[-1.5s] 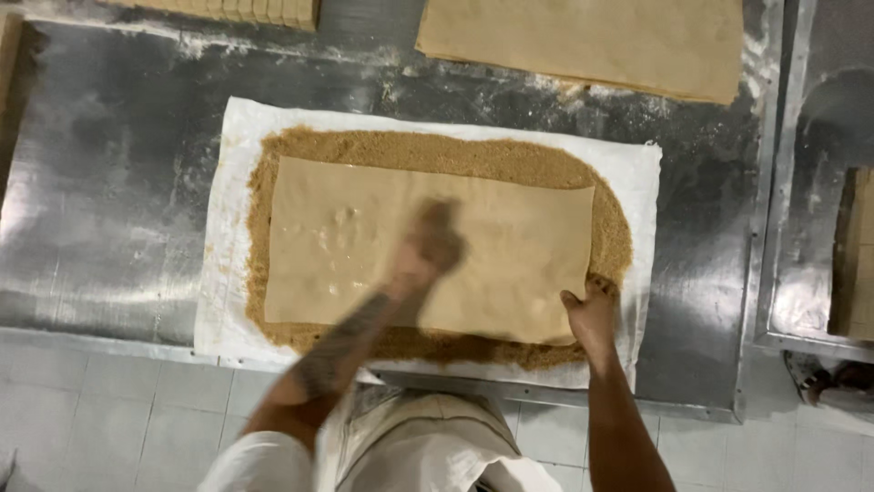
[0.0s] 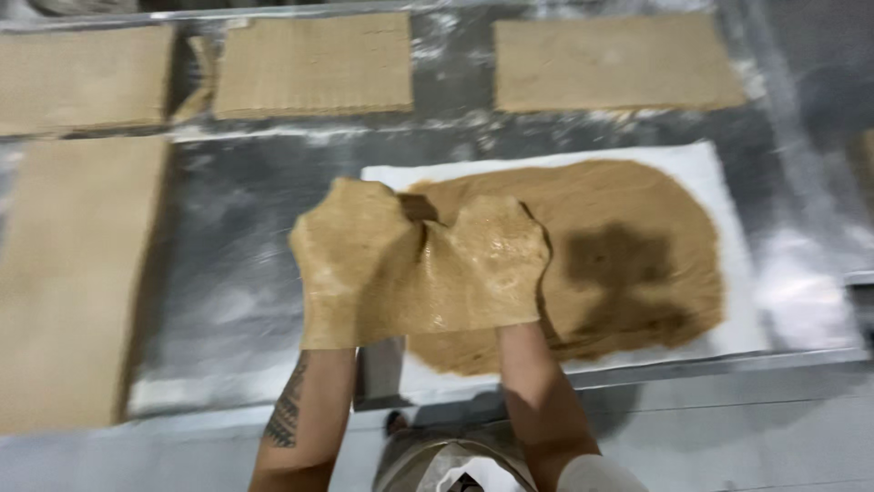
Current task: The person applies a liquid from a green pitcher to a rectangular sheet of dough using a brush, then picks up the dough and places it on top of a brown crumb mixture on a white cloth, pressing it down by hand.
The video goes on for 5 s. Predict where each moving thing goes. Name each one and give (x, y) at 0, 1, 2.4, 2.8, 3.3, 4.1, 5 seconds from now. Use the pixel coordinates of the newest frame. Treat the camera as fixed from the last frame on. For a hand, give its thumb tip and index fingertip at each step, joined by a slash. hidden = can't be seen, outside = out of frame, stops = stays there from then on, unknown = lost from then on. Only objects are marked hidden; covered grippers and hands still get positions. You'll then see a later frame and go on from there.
rectangular dough sheet: (421, 271) (621, 62) (593, 78) (605, 78) (601, 77) (594, 79) (605, 80)
left hand: (326, 231)/(346, 212) (498, 74)/(513, 57) (487, 119)/(482, 120) (480, 121)/(480, 121) (609, 45)/(616, 37) (612, 32)/(610, 28) (585, 41)/(575, 37)
right hand: (533, 217)/(510, 206) (747, 79)/(718, 71) (717, 114)/(716, 111) (713, 93)/(718, 89) (709, 110)/(703, 106) (696, 105)/(686, 115) (748, 102)/(737, 105)

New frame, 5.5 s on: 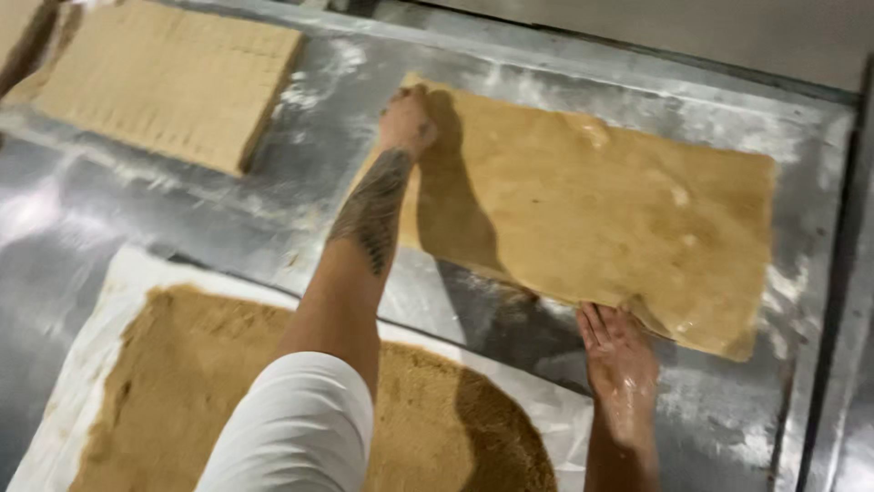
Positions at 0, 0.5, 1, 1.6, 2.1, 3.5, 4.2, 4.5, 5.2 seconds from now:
rectangular dough sheet: (574, 212) (558, 218) (561, 211) (564, 202) (580, 209) (220, 196) stops
left hand: (432, 110)/(425, 93) (405, 140)/(403, 140) (431, 137)/(420, 138) (430, 128)/(422, 128) (437, 115)/(430, 115) outside outside outside outside
right hand: (624, 310)/(615, 303) (538, 252)/(529, 241) (540, 250)/(534, 240) (531, 248)/(530, 241) (536, 265)/(539, 255) (513, 275)/(537, 226) (323, 398)/(328, 401) (299, 365)/(311, 353) outside

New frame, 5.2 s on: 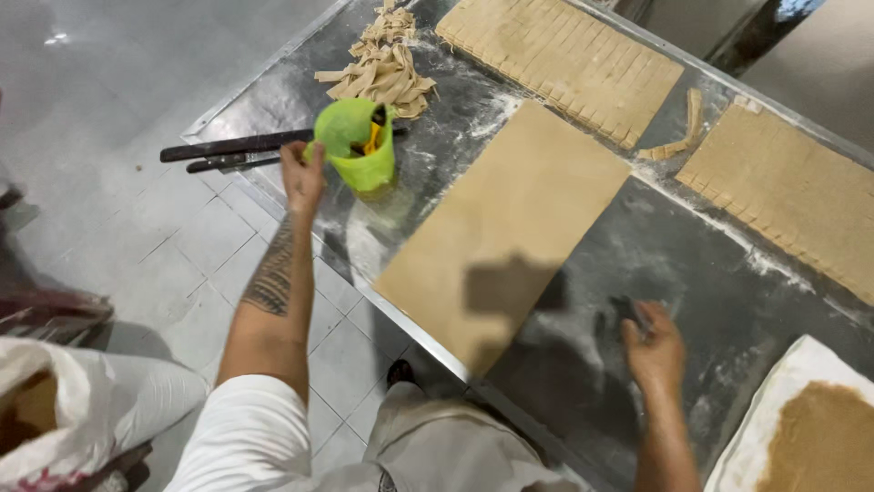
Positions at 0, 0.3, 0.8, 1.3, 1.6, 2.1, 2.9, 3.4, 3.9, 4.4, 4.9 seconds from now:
green plastic pitcher: (358, 145) (358, 173) (357, 195) (419, 184) (450, 190) (372, 197) (202, 303) (195, 290) (201, 293) (182, 316) (183, 307)
yellow-handled brush: (373, 134) (333, 152) (290, 168) (318, 169) (323, 157) (428, 168) (317, 205) (322, 238) (419, 143) (444, 156) (561, 168)
left hand: (316, 144)/(302, 146) (317, 177)/(326, 182) (309, 188)/(315, 195) (350, 161)/(361, 170) (376, 158)/(385, 184) (294, 186)/(306, 199) (124, 322)/(143, 321) (108, 306)/(129, 306) (116, 308)/(129, 299) (115, 327)/(131, 323) (116, 305)/(131, 300)
right hand: (625, 318)/(640, 298) (467, 237)/(467, 219) (356, 170)/(361, 151) (370, 191)/(374, 175) (419, 195)/(396, 162) (484, 183)/(488, 169) (389, 264)/(388, 260) (417, 285)/(417, 266) (457, 156)/(461, 156) (460, 154)/(464, 150) (586, 184)/(595, 188)

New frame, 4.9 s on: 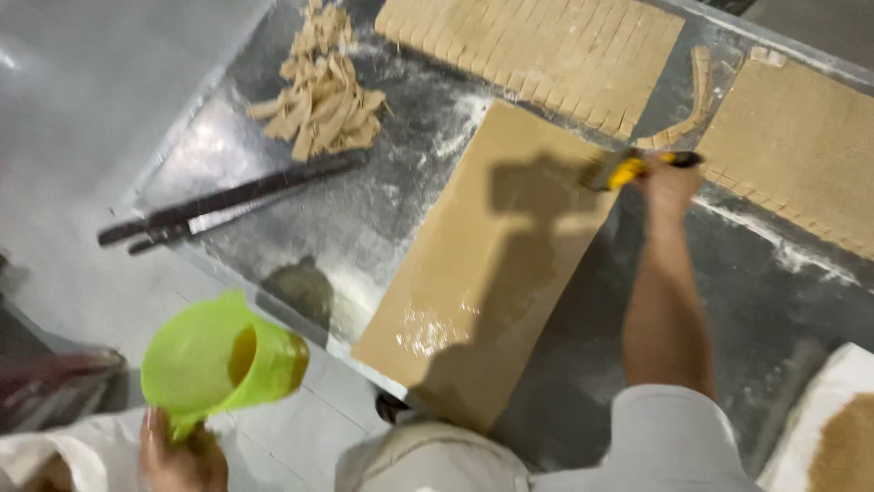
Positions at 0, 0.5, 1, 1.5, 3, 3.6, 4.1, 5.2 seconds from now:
green plastic pitcher: (223, 358) (216, 331) (194, 377) (199, 430) (145, 350) (165, 330) (198, 341) (305, 320)
yellow-handled brush: (632, 168) (507, 290) (567, 159) (388, 304) (354, 358) (430, 358) (533, 302) (503, 393)
left hand: (157, 404)/(171, 391) (148, 375)/(165, 366) (132, 439)/(147, 426) outside/(157, 485) (86, 379)/(107, 375) (99, 353)/(124, 348) (126, 370)/(144, 359) (248, 348)/(262, 336)
right hand: (642, 150)/(653, 152) (494, 303)/(498, 269) (562, 149)/(564, 143) (402, 276)/(402, 271) (352, 371)/(348, 351) (428, 348)/(436, 343) (530, 292)/(539, 286) (488, 408)/(494, 370)

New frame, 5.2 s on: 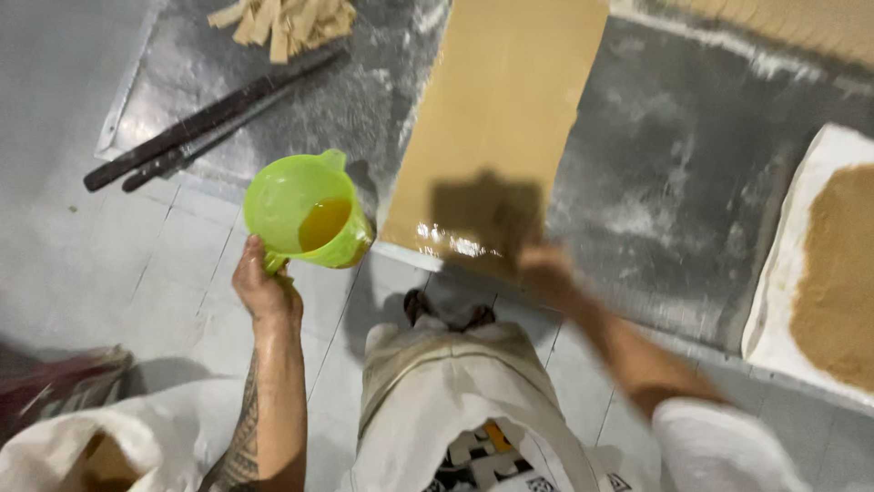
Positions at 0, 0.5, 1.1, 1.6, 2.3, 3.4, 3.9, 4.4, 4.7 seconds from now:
rectangular dough sheet: (494, 126) (494, 126) (494, 126) (494, 126) (494, 126) (494, 126) (494, 126) (483, 169) (489, 173)
green plastic pitcher: (309, 212) (323, 185) (301, 180) (305, 180) (292, 172) (287, 144) (290, 98) (360, 75) (360, 75)
yellow-handled brush: (519, 243) (432, 177) (405, 146) (507, 314) (528, 319) (311, 114) (312, 89) (390, 27) (390, 27)
left hand: (256, 244)/(268, 234) (293, 196)/(304, 208) (268, 187)/(281, 210) (267, 186)/(285, 202) (251, 180)/(272, 190) (250, 155)/(271, 177) (258, 131)/(272, 138) (305, 236)/(300, 240) (392, 220)/(375, 217)
right hand: (507, 260)/(507, 225) (430, 193)/(438, 177) (408, 159)/(420, 144) (524, 331)/(530, 321) (543, 332)/(547, 321) (324, 141)/(326, 122) (436, 73)/(435, 60) (599, 28)/(602, 23) (599, 34)/(605, 29)

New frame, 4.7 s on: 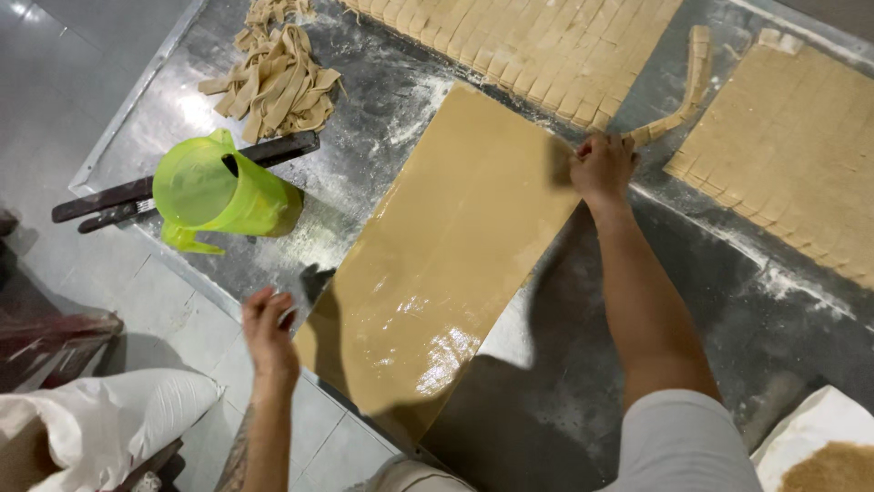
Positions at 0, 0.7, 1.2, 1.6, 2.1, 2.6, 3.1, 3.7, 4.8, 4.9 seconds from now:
rectangular dough sheet: (444, 257) (431, 251) (369, 284) (266, 381) (254, 477) outside outside outside stops
left hand: (275, 302)/(266, 292) (411, 254)/(412, 253) (345, 265)/(354, 256) (183, 474)/(170, 472) outside outside outside/(684, 482) outside outside outside
right hand: (577, 157)/(583, 153) (560, 159)/(565, 157) (324, 359)/(311, 345) (351, 375)/(327, 358) (396, 391)/(375, 379) outside outside outside outside outside

